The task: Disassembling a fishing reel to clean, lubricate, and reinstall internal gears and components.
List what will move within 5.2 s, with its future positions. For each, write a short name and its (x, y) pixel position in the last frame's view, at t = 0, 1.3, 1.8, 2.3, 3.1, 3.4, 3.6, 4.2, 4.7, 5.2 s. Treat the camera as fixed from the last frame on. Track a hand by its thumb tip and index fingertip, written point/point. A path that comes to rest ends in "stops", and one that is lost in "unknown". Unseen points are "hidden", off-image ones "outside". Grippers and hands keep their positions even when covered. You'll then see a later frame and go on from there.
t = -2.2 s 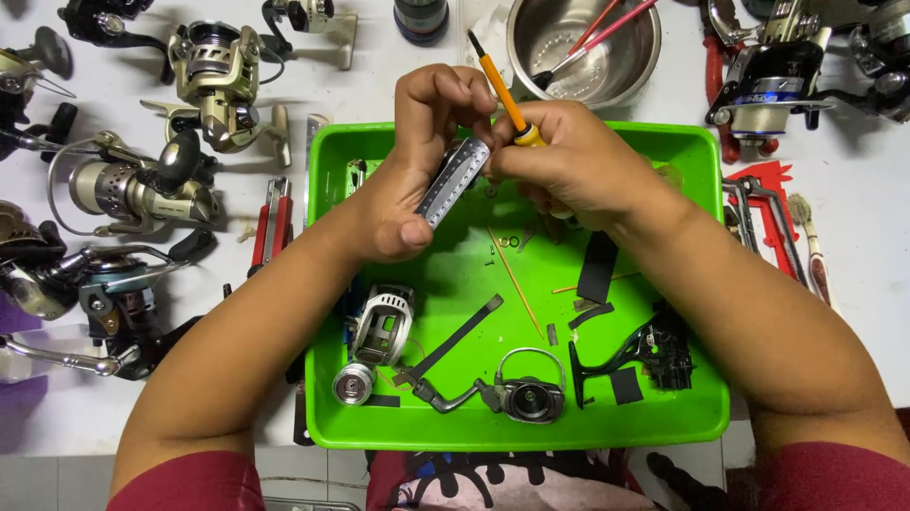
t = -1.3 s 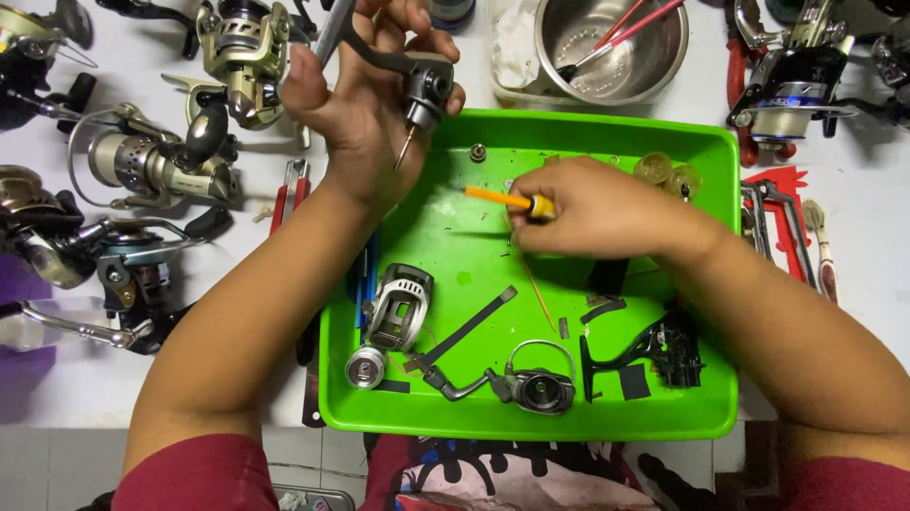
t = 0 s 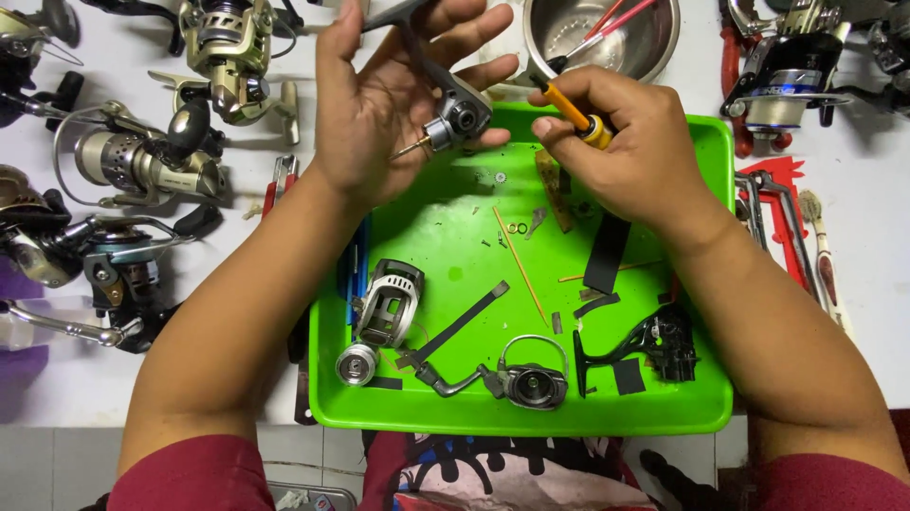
gray fishing reel body: (452, 99) (493, 109) (527, 44) (527, 58) (505, 37) (511, 20) (516, 9) outside (517, 30) (509, 46)
yellow-orange screwdriver: (590, 128) (574, 110) (610, 44) (596, 70) (589, 45) (598, 31) (605, 20) outside (601, 49) (574, 64)
left hand: (355, 7)/(480, 12) (515, 153)/(521, 14) (534, 104)/outside (530, 107)/(534, 44) (522, 78)/(524, 21) (527, 65)/(528, 4) (536, 46)/outside (545, 32)/outside (529, 77)/(534, 6) (513, 92)/(520, 31)
right hand: (539, 122)/(540, 108) (516, 130)/(518, 117) (544, 74)/(548, 63) (541, 87)/(537, 61) (528, 60)/(536, 36) (536, 46)/(538, 25) (540, 31)/(548, 11) (554, 5)/outside (540, 56)/(543, 23) (523, 65)/(530, 48)

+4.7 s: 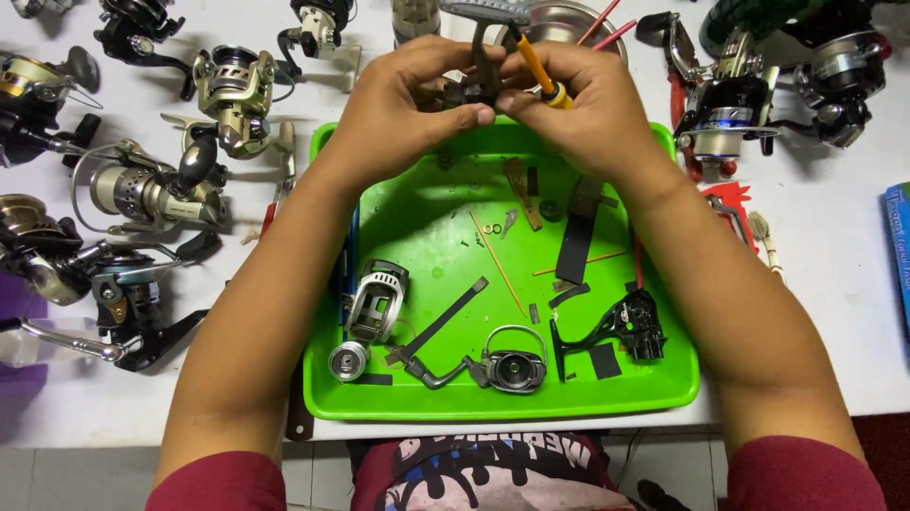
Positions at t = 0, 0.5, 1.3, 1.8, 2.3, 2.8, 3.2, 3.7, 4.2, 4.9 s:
gray fishing reel body: (482, 80) (478, 92) (489, 115) (493, 123) (488, 116) (443, 58) (424, 40) (418, 37) (416, 32) (445, 57)
yellow-orange screwdriver: (555, 94) (533, 106) (533, 115) (536, 118) (540, 113) (612, 63) (581, 81) (558, 81) (544, 76) (472, 245)
left hand: (493, 117)/(494, 61) (483, 130)/(486, 80) (489, 153)/(500, 89) (490, 158)/(504, 94) (487, 150)/(494, 101) (433, 81)/(449, 22) (406, 33)/(428, 12) (397, 28)/(420, 25) (388, 20)/(425, 27) (439, 70)/outside
right hand: (503, 100)/(505, 74) (491, 107)/(496, 94) (501, 131)/(502, 114) (506, 136)/(507, 122) (500, 132)/(509, 121) (564, 63)/(570, 66) (533, 79)/(540, 78) (559, 71)/(555, 44) (543, 69)/(547, 49) (471, 259)/(472, 246)

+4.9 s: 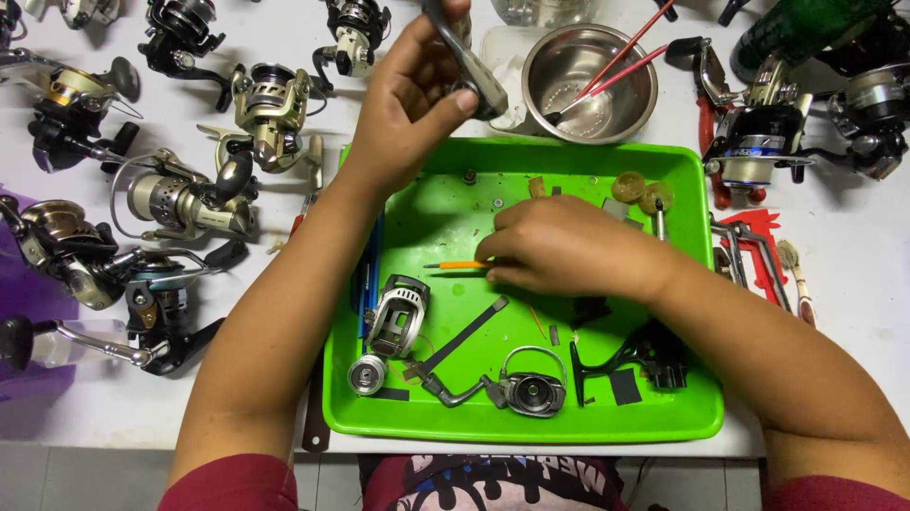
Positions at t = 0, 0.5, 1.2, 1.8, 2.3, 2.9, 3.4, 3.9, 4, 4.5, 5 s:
gray fishing reel body: (479, 82) (480, 98) (511, 129) (517, 142) (516, 146) (518, 138) (524, 147) (499, 115) (502, 118) (497, 143) (507, 165)
left hand: (473, 95)/(463, 11) (478, 116)/(485, 19) (515, 164)/(513, 84) (515, 177)/(523, 92) (514, 179)/(527, 93) (515, 179)/(518, 86) (518, 184)/(532, 110) (490, 122)/(509, 62) (489, 121)/(509, 70) (493, 116)/(530, 88) (495, 170)/(537, 163)
right hand: (493, 279)/(495, 265) (471, 288)/(477, 266) (518, 139)/(526, 129) (519, 149)/(537, 144) (521, 148)/(538, 143) (520, 146)/(534, 137) (529, 158)/(544, 147) (507, 167)/(516, 113) (504, 165)/(514, 119) (508, 145)/(507, 113) (514, 169)/(517, 148)

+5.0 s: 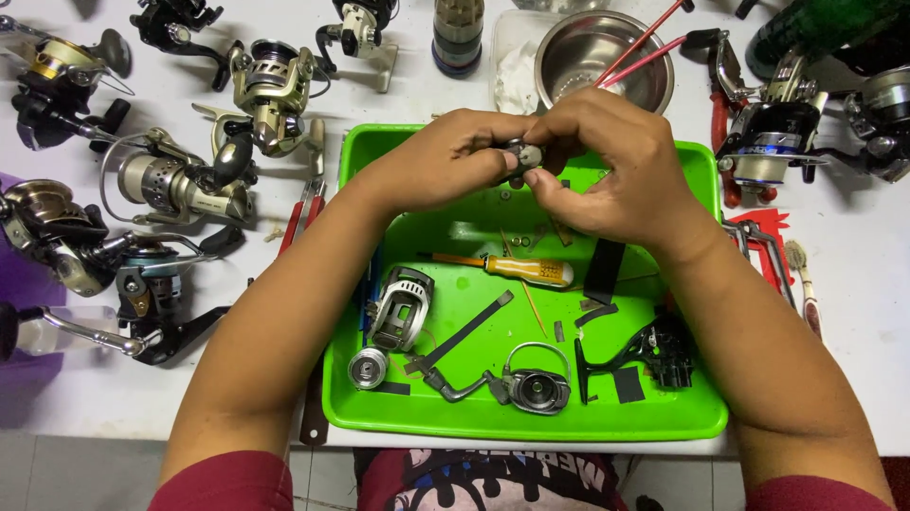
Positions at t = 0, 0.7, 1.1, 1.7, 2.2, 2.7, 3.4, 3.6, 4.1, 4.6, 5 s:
gray fishing reel body: (522, 158) (524, 158) (524, 158) (520, 173) (523, 180) (521, 192) (527, 185) (534, 179) (528, 161) (535, 156) (547, 122)
left hand: (509, 162)/(553, 156) (514, 158)/(562, 128) (525, 164)/(522, 137) (526, 171)/(525, 154) (526, 185)/(527, 164) (527, 173)/(529, 169) (529, 204)/(536, 170) (530, 201)/(535, 164) (523, 174)/(523, 150) (530, 166)/(523, 148) (529, 141)/(556, 71)
right hand: (530, 161)/(534, 140) (537, 165)/(545, 144) (540, 171)/(549, 148) (531, 184)/(547, 164) (533, 197)/(548, 178) (527, 203)/(553, 184) (542, 203)/(565, 181) (557, 189)/(573, 169) (541, 184)/(571, 143) (543, 173)/(575, 141) (575, 110)/(568, 76)

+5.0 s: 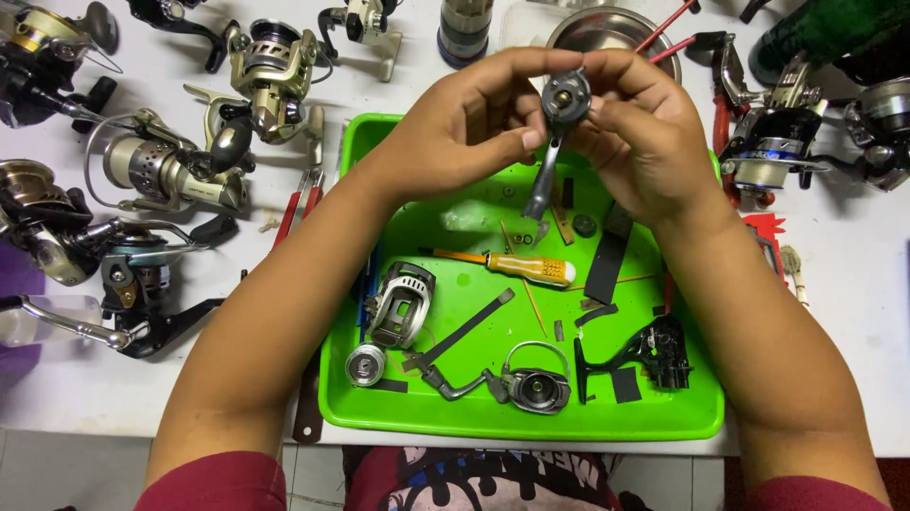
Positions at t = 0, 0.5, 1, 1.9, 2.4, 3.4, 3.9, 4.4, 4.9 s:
gray fishing reel body: (562, 116) (561, 130) (531, 82) (491, 102) (481, 83) (496, 116) (499, 119) (510, 121) (507, 117)
yellow-orange screwdriver: (503, 263) (503, 263) (503, 263) (503, 263) (512, 275) (645, 85) (642, 86) (637, 115) (615, 143)
left hand: (544, 135)/(576, 64) (549, 148)/(585, 84) (549, 127)/(513, 67) (500, 63)/(508, 66) (466, 55)/(497, 70) (494, 82)/(512, 107) (497, 79)/(501, 109) (518, 96)/(491, 117) (518, 84)/(490, 117)
right hand: (589, 106)/(583, 70) (579, 107)/(551, 87) (675, 32)/(644, 21) (578, 191)/(561, 143) (542, 285)/(531, 268) (680, 102)/(690, 81) (676, 102)/(677, 83) (670, 136)/(670, 107) (621, 168)/(606, 128)

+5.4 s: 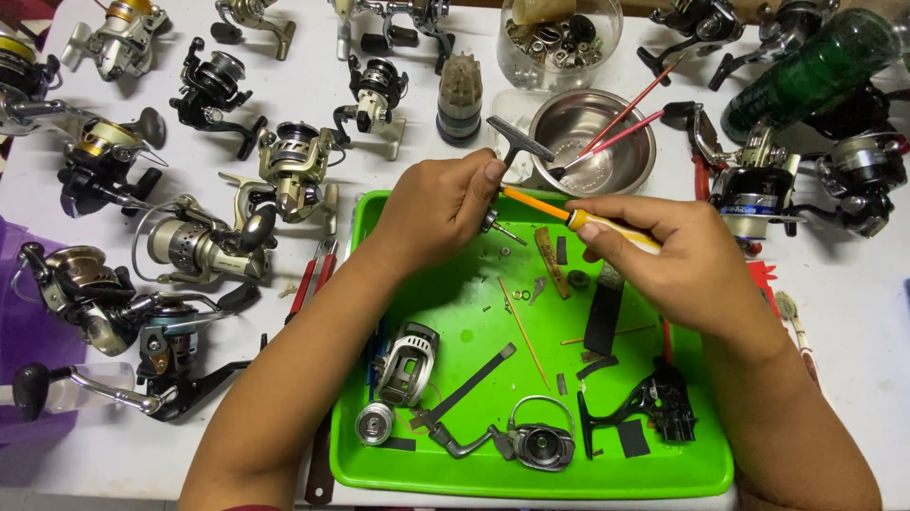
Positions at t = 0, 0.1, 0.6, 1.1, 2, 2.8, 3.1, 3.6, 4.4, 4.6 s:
left hand: (495, 170)/(479, 198) (493, 170)/(480, 195) (492, 169)/(480, 198) (491, 167)/(486, 198) (494, 166)/(483, 198) (490, 200)/(479, 199) (476, 201)/(486, 199) stops
right hand: (584, 230)/(571, 208) (581, 232)/(572, 206) (575, 233)/(571, 204) (578, 219)/(587, 217) (570, 223)/(584, 205) (582, 228)/(585, 209) (579, 226)/(588, 205) (581, 223)/(590, 218) (580, 232)/(582, 204) (579, 223)/(586, 215)

